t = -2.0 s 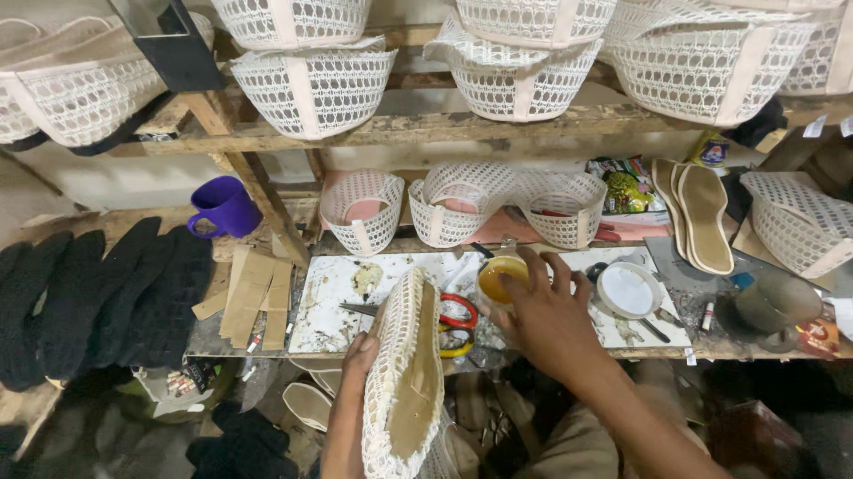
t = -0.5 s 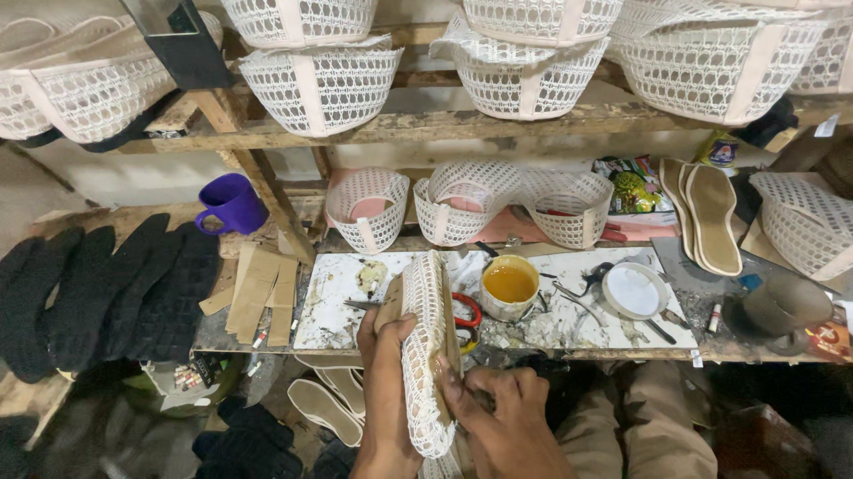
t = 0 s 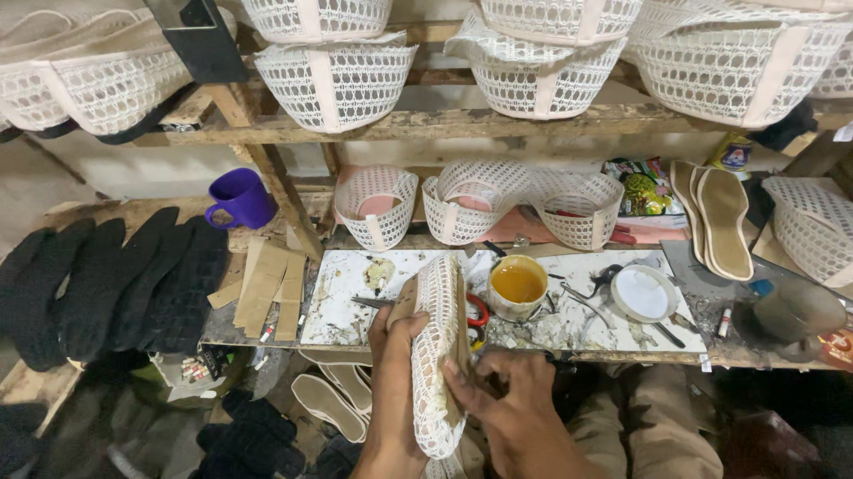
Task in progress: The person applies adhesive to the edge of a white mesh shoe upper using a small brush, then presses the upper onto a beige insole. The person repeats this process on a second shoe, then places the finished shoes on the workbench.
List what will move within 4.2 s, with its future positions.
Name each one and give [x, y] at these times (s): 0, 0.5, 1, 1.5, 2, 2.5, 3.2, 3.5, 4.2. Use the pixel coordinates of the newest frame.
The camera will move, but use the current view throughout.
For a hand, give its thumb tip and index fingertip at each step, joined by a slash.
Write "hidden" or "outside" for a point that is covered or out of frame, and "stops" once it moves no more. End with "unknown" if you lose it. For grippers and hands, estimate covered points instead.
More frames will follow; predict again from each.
white mesh shoe on wooden last: [436, 357] [436, 359] [436, 360] [431, 358] [430, 353] [431, 359] [428, 360] [402, 342] [416, 345]
left hand: [407, 312]/[398, 303] [403, 314]/[404, 309] [402, 319]/[412, 320] [395, 322]/[435, 313] [388, 323]/[426, 313] [393, 330]/[431, 312] [399, 339]/[385, 303] [406, 350]/[350, 306] [363, 350]/[406, 332]
right hand: [485, 408]/[443, 375] [474, 434]/[439, 411] [511, 408]/[450, 399] [481, 437]/[447, 419] [470, 445]/[441, 436] [467, 414]/[419, 393] [490, 413]/[445, 389] [514, 409]/[529, 371] [427, 417]/[492, 360]

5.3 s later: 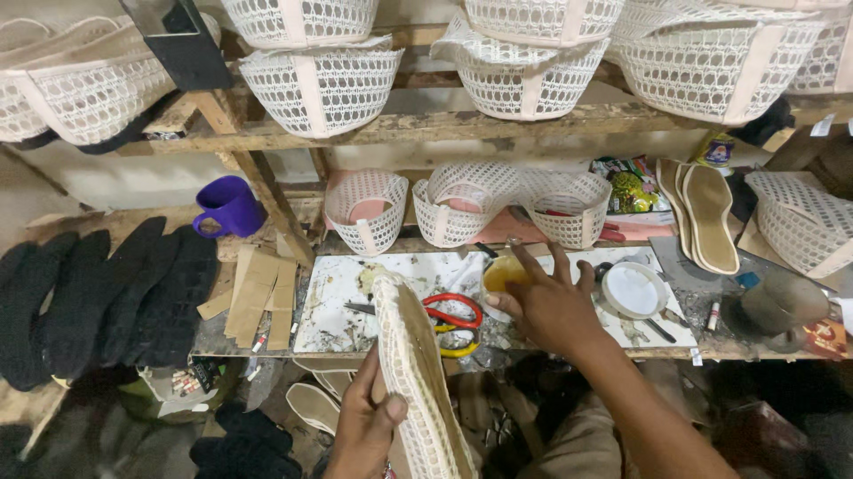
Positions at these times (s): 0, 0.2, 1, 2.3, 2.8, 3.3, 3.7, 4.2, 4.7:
white mesh shoe on wooden last: [417, 382] [415, 387] [438, 396] [435, 391] [426, 389] [429, 393] [425, 394] [428, 401] [416, 391]
left hand: [399, 399]/[390, 338] [381, 418]/[400, 347] [429, 421]/[428, 353] [435, 398]/[426, 343] [414, 384]/[414, 338] [417, 386]/[419, 345] [411, 383]/[417, 344] [396, 385]/[429, 376] [376, 356]/[426, 356]
right hand: [494, 301]/[506, 281] [512, 289]/[524, 286] [494, 391]/[462, 325] [488, 375]/[470, 314] [499, 382]/[463, 343] [487, 380]/[458, 333] [489, 416]/[457, 371] [497, 394]/[444, 373] [448, 428]/[400, 420]

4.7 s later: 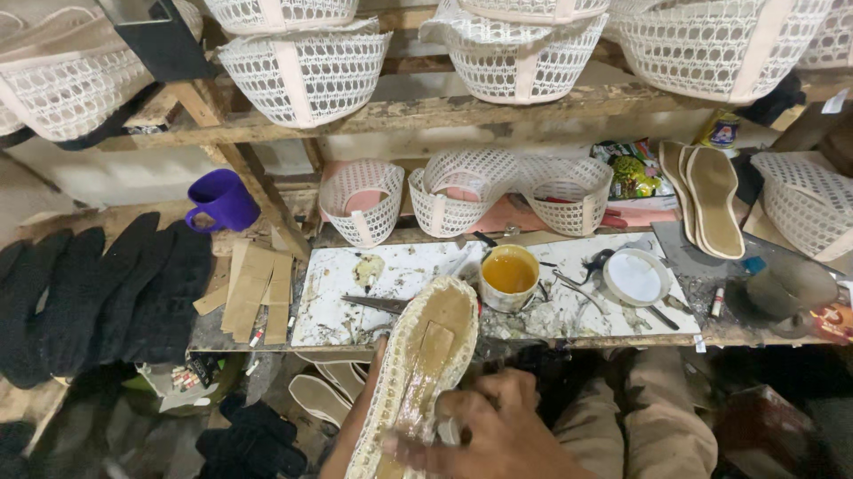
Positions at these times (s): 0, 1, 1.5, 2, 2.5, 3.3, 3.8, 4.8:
white mesh shoe on wooden last: [417, 382] [427, 351] [426, 299] [380, 305] [153, 219] hidden hidden hidden
left hand: [377, 348]/[427, 346] [363, 356]/[425, 331] [408, 383]/[432, 367] [351, 395]/[369, 351] [184, 407]/[201, 313] unknown
right hand: [449, 420]/[400, 413] [443, 408]/[472, 345] [454, 378]/[534, 287] [467, 321]/[518, 261] [452, 340]/[448, 297] [448, 344]/[452, 285] [431, 346]/[447, 281] [447, 352]/[455, 295]

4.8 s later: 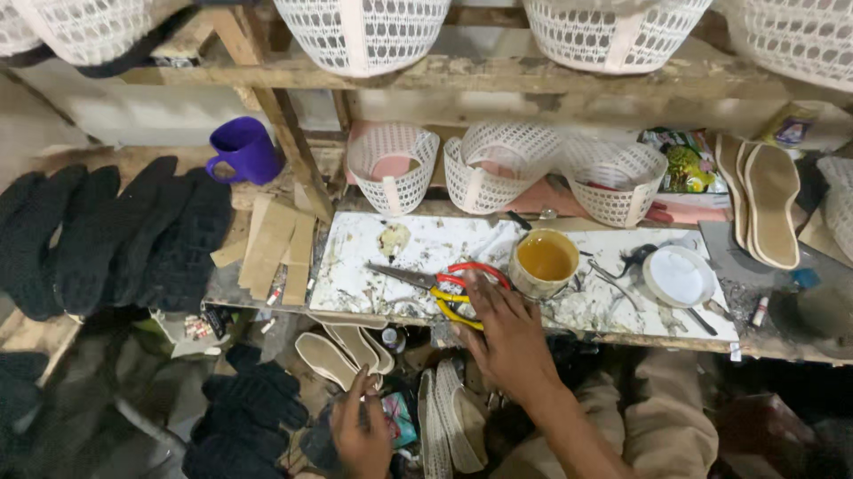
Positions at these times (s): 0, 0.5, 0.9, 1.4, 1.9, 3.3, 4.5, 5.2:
white mesh shoe on wooden last: [450, 420] [450, 420] [428, 411] [397, 399] [365, 386] [440, 315] [422, 301] [423, 334]
left hand: [370, 382]/[360, 357] [452, 423]/[439, 409] [506, 369]/[493, 358] [483, 343]/[471, 338] [338, 348]/[337, 337] [397, 308]/[430, 293] [408, 300]/[375, 273] [384, 314]/[394, 299]
right hand: [460, 329]/[474, 273] [452, 322]/[466, 260] [452, 342]/[453, 296] [456, 334]/[455, 296] [453, 329]/[459, 265] [518, 304]/[546, 238] [487, 381]/[528, 298] [471, 396]/[480, 323]

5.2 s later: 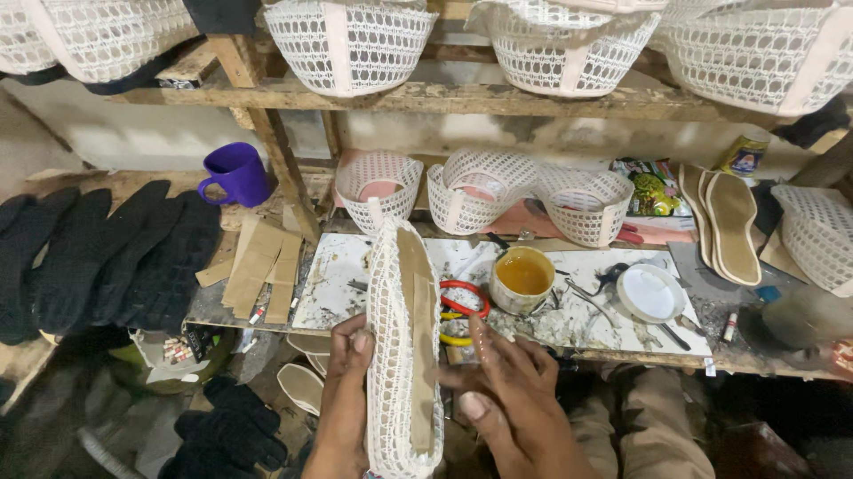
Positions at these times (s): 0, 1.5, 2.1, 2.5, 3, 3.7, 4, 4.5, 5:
white mesh shoe on wooden last: [404, 349] [428, 366] [427, 358] [423, 354] [422, 359] [418, 357] [425, 362] [415, 365] [396, 367]
left hand: [368, 335]/[379, 322] [401, 362]/[415, 332] [410, 354]/[418, 321] [408, 337]/[413, 312] [409, 340]/[419, 316] [407, 331]/[411, 309] [407, 345]/[417, 322] [397, 338]/[415, 327] [376, 326]/[402, 322]
right hand: [454, 418]/[462, 341] [485, 376]/[455, 319] [495, 356]/[461, 294] [491, 380]/[456, 341] [509, 336]/[457, 301] [503, 393]/[450, 372] [497, 359]/[453, 331] [497, 374]/[441, 355] [464, 403]/[418, 377]

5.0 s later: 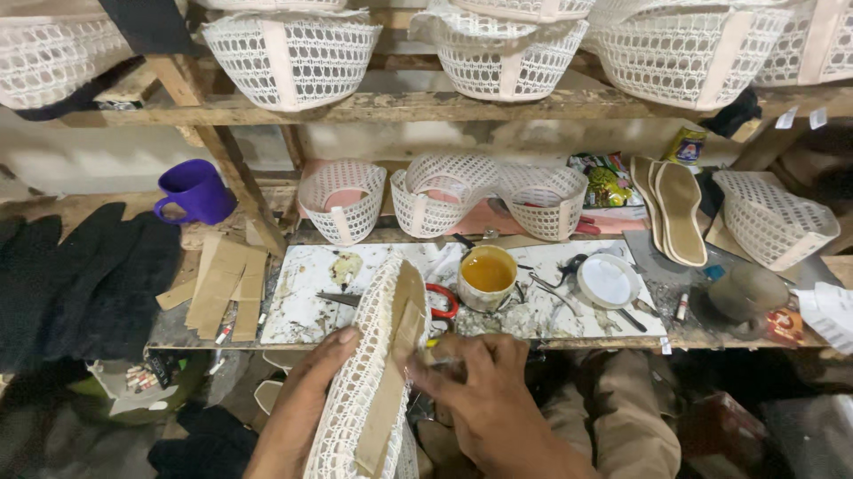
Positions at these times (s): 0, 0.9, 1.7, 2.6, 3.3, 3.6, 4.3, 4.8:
white mesh shoe on wooden last: [373, 373] [396, 356] [397, 342] [397, 338] [394, 339] [394, 338] [396, 350] [400, 372]
left hand: [350, 334]/[376, 328] [367, 356]/[378, 317] [376, 338]/[381, 294] [380, 327]/[377, 285] [383, 334]/[375, 284] [381, 335]/[373, 284] [372, 362]/[378, 303] [377, 373]/[398, 325]
right hand: [441, 402]/[393, 381] [497, 272]/[502, 265] [473, 366]/[428, 322] [457, 395]/[425, 354] [468, 411]/[422, 384] [469, 421]/[426, 404] [463, 396]/[420, 373] [497, 323]/[438, 317]

